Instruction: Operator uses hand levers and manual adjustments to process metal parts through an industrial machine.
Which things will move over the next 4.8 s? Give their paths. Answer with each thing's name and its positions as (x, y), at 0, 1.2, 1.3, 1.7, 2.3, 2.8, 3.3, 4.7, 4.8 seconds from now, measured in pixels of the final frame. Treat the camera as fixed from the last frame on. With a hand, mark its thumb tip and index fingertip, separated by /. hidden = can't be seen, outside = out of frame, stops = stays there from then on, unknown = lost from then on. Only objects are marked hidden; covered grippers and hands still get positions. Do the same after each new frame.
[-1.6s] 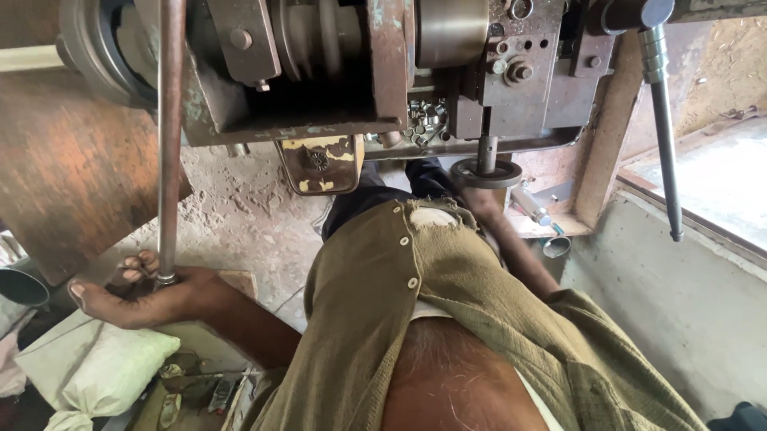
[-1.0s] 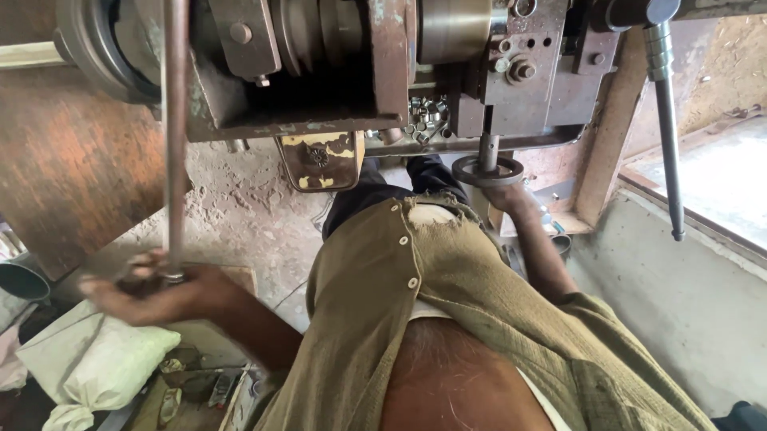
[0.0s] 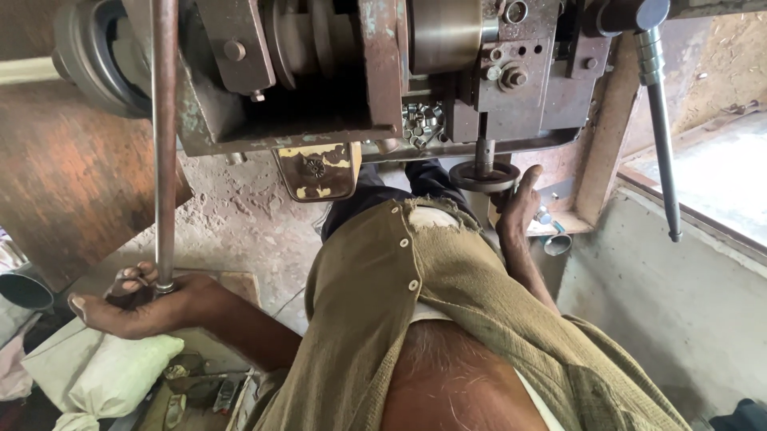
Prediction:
long steel lever: (165, 146) (178, 147) (187, 146) (166, 142) (165, 143) (166, 144) (172, 144) (163, 142) (165, 144)
left hand: (95, 313)/(78, 285) (151, 267)/(111, 306) (169, 266)/(126, 295) (103, 311)/(80, 283) (94, 314)/(82, 283) (96, 318)/(91, 286) (140, 265)/(99, 296) (110, 302)/(87, 287) (123, 282)/(88, 294)
right hand: (541, 169)/(499, 176) (462, 178)/(461, 174) (479, 177)/(468, 168) (497, 193)/(489, 191) (542, 169)/(501, 175) (543, 167)/(503, 184) (506, 185)/(494, 192) (542, 170)/(502, 181) (546, 169)/(503, 180)

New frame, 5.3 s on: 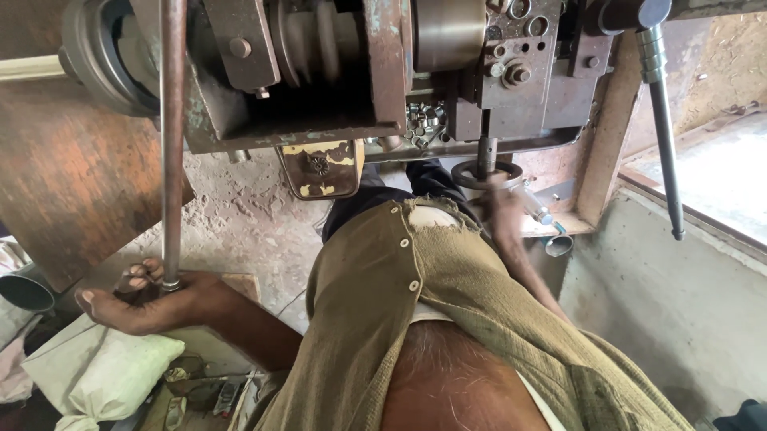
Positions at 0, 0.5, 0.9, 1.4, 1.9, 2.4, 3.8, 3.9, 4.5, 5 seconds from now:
left hand: (134, 272)/(84, 297) (133, 272)/(94, 295) (122, 262)/(79, 297) (111, 300)/(86, 289) (114, 304)/(85, 286) (130, 259)/(87, 298) (122, 279)/(86, 292) (127, 291)/(89, 291) (131, 273)/(91, 293) (99, 301)/(83, 273)
right hand: (492, 179)/(481, 189) (471, 197)/(464, 199) (459, 186)/(465, 189) (470, 190)/(469, 187) (548, 167)/(506, 179) (471, 177)/(469, 182) (495, 181)/(474, 189) (528, 174)/(501, 173) (553, 163)/(516, 189) (504, 182)/(494, 181)

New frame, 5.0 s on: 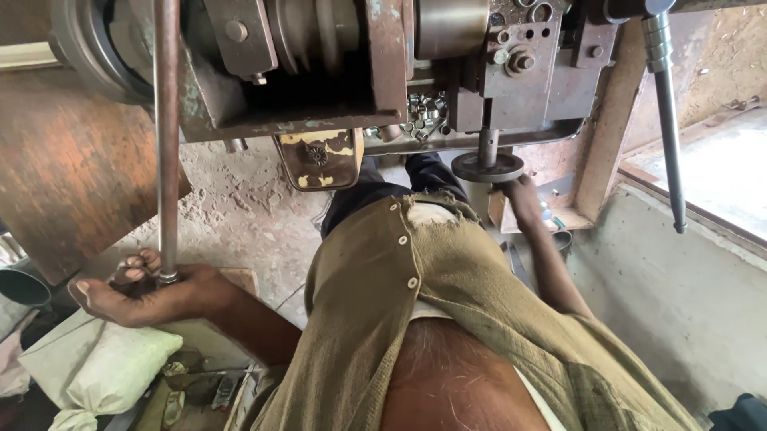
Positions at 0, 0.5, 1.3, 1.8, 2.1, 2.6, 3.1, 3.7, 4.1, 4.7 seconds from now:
long steel lever: (167, 141) (168, 142) (169, 141) (167, 144) (170, 144) (182, 144) (175, 141) (168, 140) stops
left hand: (93, 297)/(77, 268) (148, 258)/(96, 296) (125, 286)/(85, 286) (120, 296)/(90, 283) (136, 266)/(95, 292) (161, 258)/(120, 299) (137, 257)/(101, 286) (133, 271)/(89, 288) (122, 296)/(92, 284) (112, 295)/(86, 280)
right hand: (504, 177)/(494, 176) (463, 168)/(457, 172) (543, 168)/(505, 177) (553, 160)/(515, 185) (457, 174)/(460, 168) (470, 181)/(469, 166) (511, 183)/(503, 175) (552, 166)/(510, 169) (554, 160)/(516, 183) (509, 183)/(494, 184)

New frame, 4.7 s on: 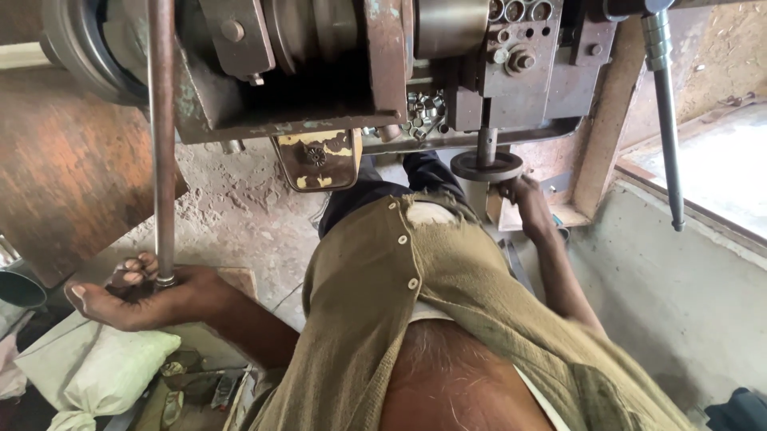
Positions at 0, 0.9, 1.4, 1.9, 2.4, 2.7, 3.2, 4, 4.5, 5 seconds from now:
long steel lever: (162, 141) (168, 146) (171, 145) (175, 146) (174, 147) (183, 147) (173, 145) (173, 150) (175, 150) (187, 149)
left hand: (108, 297)/(82, 282) (145, 266)/(94, 298) (133, 274)/(95, 291) (142, 270)/(105, 296) (110, 307)/(84, 280) (165, 263)/(115, 294) (127, 276)/(91, 291) (127, 307)/(99, 289) (133, 272)/(94, 291) (162, 262)/(118, 291)
right hand: (508, 182)/(493, 183) (476, 174)/(477, 162) (553, 164)/(510, 175) (523, 166)/(496, 178) (481, 201)/(469, 207) (477, 171)/(463, 165) (464, 182)/(465, 173) (557, 163)/(513, 180) (494, 164)/(482, 178) (477, 175)/(470, 167)

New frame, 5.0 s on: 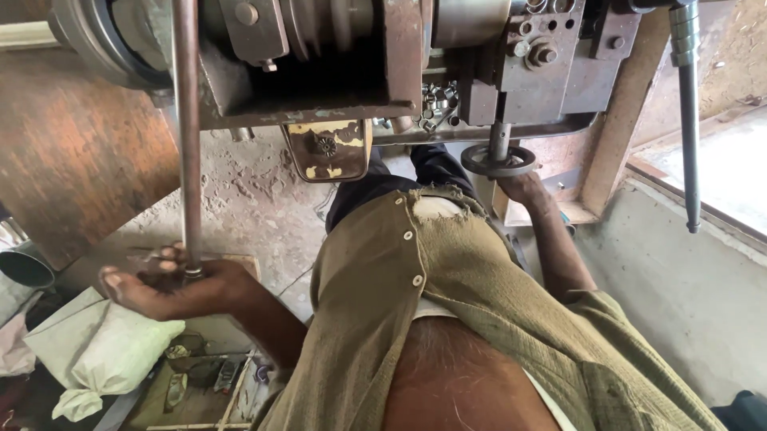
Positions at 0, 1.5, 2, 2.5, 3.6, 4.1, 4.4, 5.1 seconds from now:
long steel lever: (189, 138) (174, 139) (178, 138) (182, 136) (180, 138) stops
left hand: (164, 253)/(119, 281) (136, 265)/(94, 284) (159, 254)/(106, 284) (168, 253)/(120, 284) (125, 299)/(100, 277) (132, 272)/(101, 277) (137, 267)/(102, 273) (138, 256)/(95, 283)
right hand: (482, 170)/(475, 161) (557, 154)/(520, 177) (517, 175)/(506, 183) (487, 170)/(481, 157) (562, 160)/(517, 169) (475, 170)/(475, 170) (501, 169)/(496, 171) (503, 182)/(489, 174)

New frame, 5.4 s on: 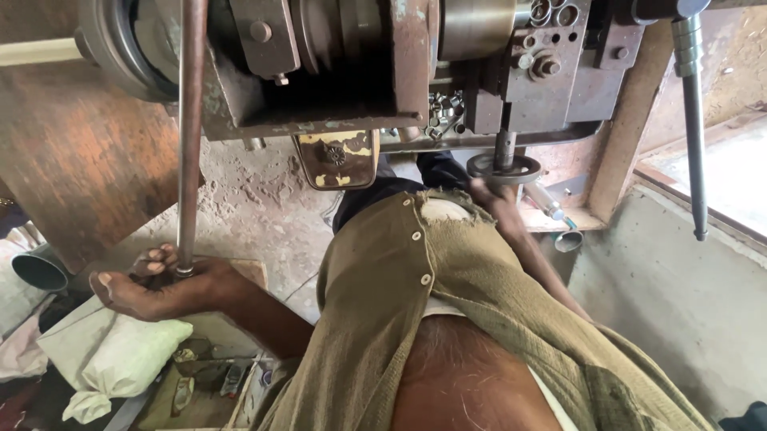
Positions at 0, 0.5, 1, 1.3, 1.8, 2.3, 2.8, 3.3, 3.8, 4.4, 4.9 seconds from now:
left hand: (132, 270)/(104, 271) (118, 289)/(104, 266) (151, 265)/(117, 273) (153, 256)/(115, 272) (165, 250)/(130, 274) (143, 275)/(116, 271) (148, 268)/(118, 270) (149, 275)/(124, 267) (139, 286)/(121, 265) (161, 249)/(121, 274) (138, 270)/(116, 263)
right hand: (480, 183)/(477, 176) (568, 166)/(527, 183) (495, 175)/(489, 182) (518, 177)/(507, 180) (491, 175)/(476, 168) (475, 184)/(478, 177) (578, 170)/(531, 184) (557, 168)/(524, 185) (514, 194)/(506, 186) (500, 194)/(492, 188) (531, 173)/(508, 181)

